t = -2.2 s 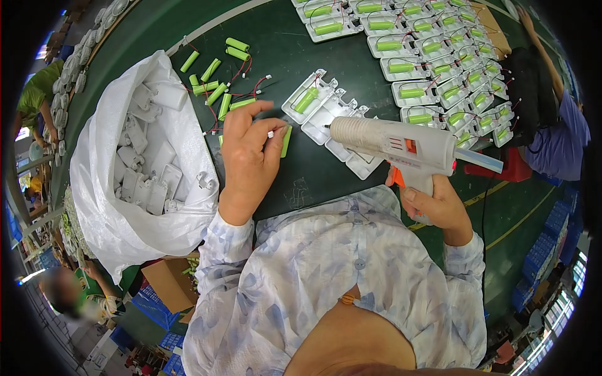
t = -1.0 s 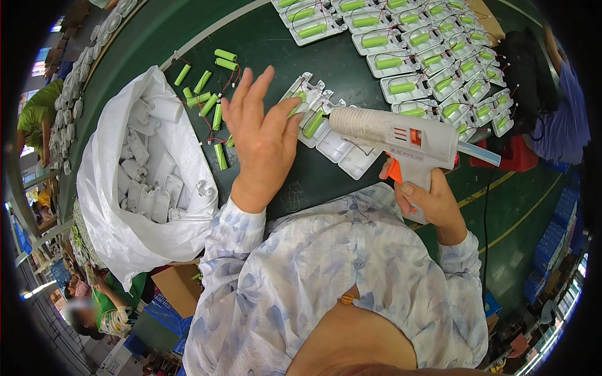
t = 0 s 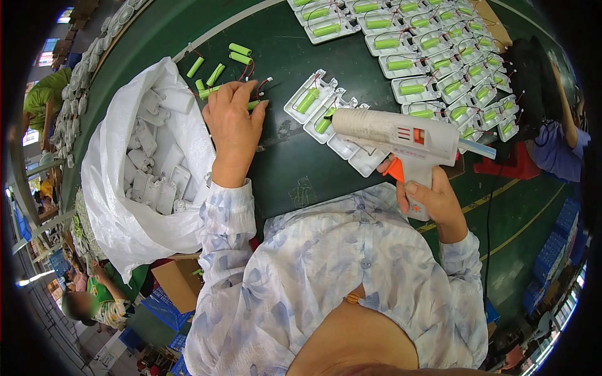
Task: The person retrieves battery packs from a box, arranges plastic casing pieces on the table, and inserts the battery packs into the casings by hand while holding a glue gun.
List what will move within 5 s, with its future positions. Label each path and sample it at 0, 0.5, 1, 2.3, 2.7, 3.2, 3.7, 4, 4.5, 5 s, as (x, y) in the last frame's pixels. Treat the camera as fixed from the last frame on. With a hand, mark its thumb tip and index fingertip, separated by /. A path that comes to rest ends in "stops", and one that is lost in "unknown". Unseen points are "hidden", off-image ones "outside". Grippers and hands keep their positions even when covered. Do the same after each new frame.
white hot glue gun: (406, 137) (419, 145) (423, 167) (432, 165) (431, 164) (425, 164) (442, 183) (436, 194) (441, 189) (444, 191)
green battery pack: (252, 105) (236, 111) hidden (361, 138) stops
green battery pack: (249, 127) (249, 127) (249, 127) (249, 127) (249, 127) (248, 121) (278, 172) (307, 173) (365, 174) (383, 155)
left hand: (259, 101)/(254, 86) (209, 106)/(212, 99) (287, 156)/(284, 148) (337, 138)/(343, 115) (255, 143)/(252, 123) (245, 127)/(243, 112) (277, 170)/(262, 145) (293, 172)/(298, 162) (358, 157)/(358, 155) (376, 144)/(379, 141)
right hand: (408, 185)/(396, 163) (418, 192)/(404, 164) (423, 211)/(414, 182) (428, 206)/(419, 177) (427, 206)/(417, 184) (424, 210)/(413, 182) (440, 225)/(429, 198) (436, 234)/(427, 210) (440, 230)/(430, 203) (443, 232)/(433, 201)

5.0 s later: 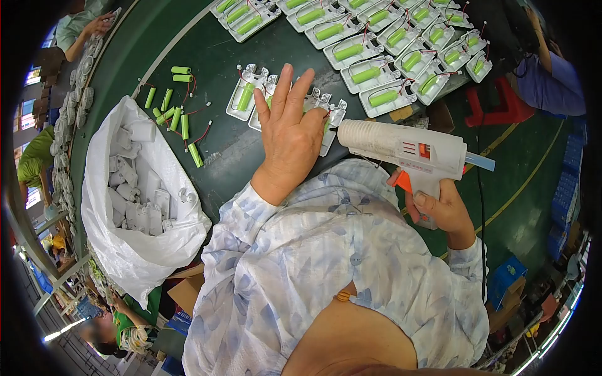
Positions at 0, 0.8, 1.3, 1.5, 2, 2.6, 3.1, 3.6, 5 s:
white hot glue gun: (409, 149) (409, 145) (403, 136) (389, 124) (372, 110) (367, 90) (373, 84) (373, 80) (318, 104)
white plastic casing: (246, 93) (246, 93) (246, 93) (246, 93) (257, 60) (257, 36) stops
white plastic casing: (267, 103) (267, 103) (267, 103) (267, 103) (275, 77) (272, 53) stops
white plastic casing: (286, 114) (286, 114) (286, 114) (286, 114) (286, 114) (289, 78) (289, 69) stops
white plastic casing: (327, 128) (327, 128) (327, 128) (327, 128) (327, 128) (306, 99) (304, 89) stops
green battery pack: (245, 97) (245, 97) (245, 97) (245, 97) (254, 63) (255, 38) stops
green battery pack: (268, 103) (268, 103) (268, 103) (268, 103) (272, 81) (270, 54) stops
green battery pack: (282, 118) (282, 118) (282, 118) (282, 118) (282, 118) (286, 79) (287, 70) stops
green battery pack: (325, 128) (308, 132) (308, 132) (308, 132) (308, 132) (306, 100) (303, 92) stops
left hand: (321, 119)/(320, 115) (320, 160)/(310, 151) (266, 143)/(242, 123) (251, 133)/(205, 96) (266, 104)/(233, 59) (292, 128)/(255, 81) (245, 80)/(227, 58) (271, 106)/(245, 69) (162, 205)/(146, 185)
right hand: (417, 196)/(402, 163) (414, 191)/(400, 167) (413, 187)/(385, 155) (404, 174)/(369, 140) (385, 162)/(355, 121) (373, 140)/(349, 99) (374, 134)/(351, 93) (374, 131)/(351, 92) (328, 156)/(308, 107)

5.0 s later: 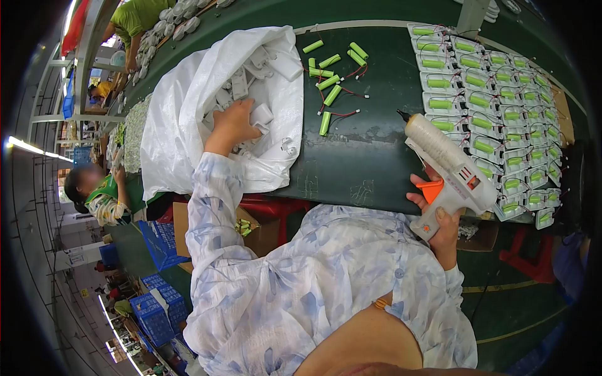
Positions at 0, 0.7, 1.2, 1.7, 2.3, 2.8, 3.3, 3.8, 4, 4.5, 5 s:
white hot glue gun: (453, 169) (467, 178) (470, 180) (472, 182) (445, 203) (433, 192) (439, 193) (443, 196) (449, 194) stops
green battery pack: (325, 123) (325, 123) (325, 123) (325, 123) (336, 123) (352, 135) (372, 150) (379, 153) stops
green battery pack: (332, 95) (332, 95) (332, 95) (332, 95) (332, 95) (332, 95) (332, 95) (332, 95) (332, 95) (332, 95) (334, 113)
white plastic casing: hidden (382, 144) (367, 149) (390, 143) (387, 150) stops
white plastic casing: hidden (387, 172) (389, 171) (399, 175) (393, 178) stops
left hand: (253, 135)/(252, 108) (367, 171)/(387, 170) (372, 180)/(369, 165) (385, 171)/(380, 165) (336, 127)/(336, 117) (335, 124)/(335, 118) (374, 140)/(378, 137) (389, 147)/(392, 141) (372, 128)/(373, 123) (337, 101)/(330, 95) (331, 123)/(327, 119)
right hand: (437, 209)/(441, 164) (450, 216)/(444, 177) (453, 219)/(445, 184) (456, 220)/(450, 188) (437, 242)/(444, 206) (427, 232)/(432, 197) (432, 229)/(430, 212) (435, 237)/(439, 203) (437, 234)/(435, 212) (437, 227)/(433, 211) (441, 229)/(436, 203)

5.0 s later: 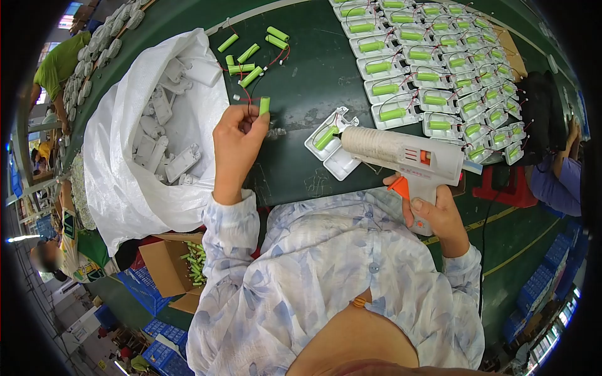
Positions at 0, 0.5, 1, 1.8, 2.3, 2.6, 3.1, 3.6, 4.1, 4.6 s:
white hot glue gun: (410, 157) (419, 182) (417, 182) (423, 177) (425, 182) (425, 181) (485, 167) (492, 156) (488, 140) (411, 152)
green battery pack: (326, 138) (326, 138) (326, 138) (326, 138) (326, 138) (326, 138) (367, 158) (401, 138) (401, 138) hidden
green battery pack: (264, 107) (291, 131) (326, 163) (345, 157) (345, 157) (345, 157) (372, 184) (407, 164) (407, 164) hidden
white plastic casing: (328, 134) (328, 134) (328, 134) (328, 134) (328, 134) (328, 134) (374, 157) (405, 138) (404, 138) hidden
white plastic casing: (344, 160) (344, 160) (344, 160) (344, 160) (344, 160) (344, 160) (375, 183) (409, 164) (410, 164) hidden
left hand: (263, 119)/(258, 116) (275, 124)/(274, 117) (324, 148)/(325, 144) (329, 179)/(327, 165) (336, 183)/(331, 165) (337, 184)/(331, 166) (350, 201)/(357, 184) (385, 180)/(395, 161) (385, 180)/(395, 162) (321, 164)/(320, 157)
right hand: (414, 199)/(400, 172) (423, 222)/(414, 194) (419, 220)/(411, 208) (425, 216)/(412, 199) (425, 222)/(417, 200) (424, 224)/(416, 197) (484, 213)/(463, 182) (489, 206)/(470, 167) (472, 205)/(457, 149) (396, 204)/(381, 149)

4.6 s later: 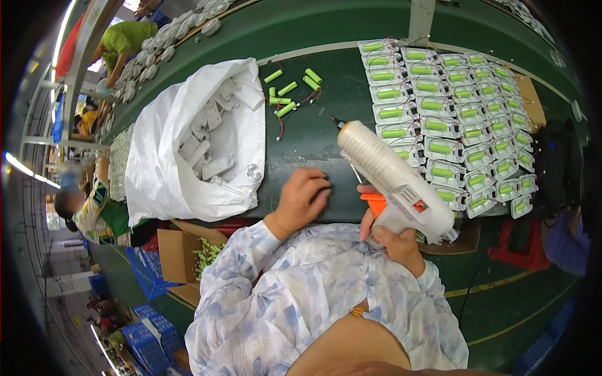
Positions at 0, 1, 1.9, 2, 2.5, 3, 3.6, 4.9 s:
white hot glue gun: (397, 188) (389, 170) (369, 162) (371, 163) (371, 163) (371, 161) (376, 163) (395, 174)
bunch of green battery packs: (289, 91) (304, 134) (294, 156) stops
white plastic casing: hidden hidden hidden hidden hidden hidden (260, 101) (344, 107)
left hand: (327, 191)/(326, 184) (313, 143)/(302, 119) (189, 119)/(178, 117) (187, 119)/(175, 117) (177, 118)/(166, 116) (186, 110)/(173, 107) (257, 110)/(241, 99) (296, 90)/(304, 80)
right hand: (376, 231)/(372, 183) (364, 217)/(366, 172) (346, 201)/(347, 172) (346, 201)/(347, 171) (346, 199)/(347, 169) (349, 200)/(347, 169) (349, 199)/(350, 167) (365, 205)/(368, 174)

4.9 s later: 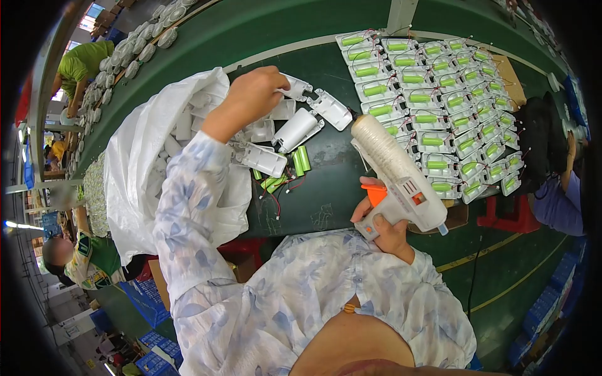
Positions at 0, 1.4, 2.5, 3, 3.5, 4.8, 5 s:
white hot glue gun: (398, 179) (428, 179) (431, 182) (434, 187) (428, 185) (428, 178) (428, 178)
white plastic casing: (331, 110) (336, 110) (344, 165) stops
white plastic casing: (296, 130) hidden (345, 131) (354, 148) stops
white plastic casing: (282, 109) (282, 109) (282, 109) (304, 96) (340, 135) (339, 141) (339, 141)
white plastic casing: hidden (250, 115) (250, 115) (250, 115) (250, 115) (332, 119) (330, 119)
white plastic casing: (294, 87) (289, 79) stops
left hand: (277, 97)/(284, 85) (333, 130)/(338, 122) (334, 145)/(341, 108) (306, 105)/(291, 93) (330, 141)/(326, 125) (301, 118)/(309, 119) (272, 86)/(277, 83)
right hand: (374, 216)/(367, 179) (403, 218)/(397, 176) (409, 218)/(396, 178) (411, 223)/(401, 180) (407, 221)/(396, 181) (405, 216)/(397, 177) (405, 215)/(396, 176)

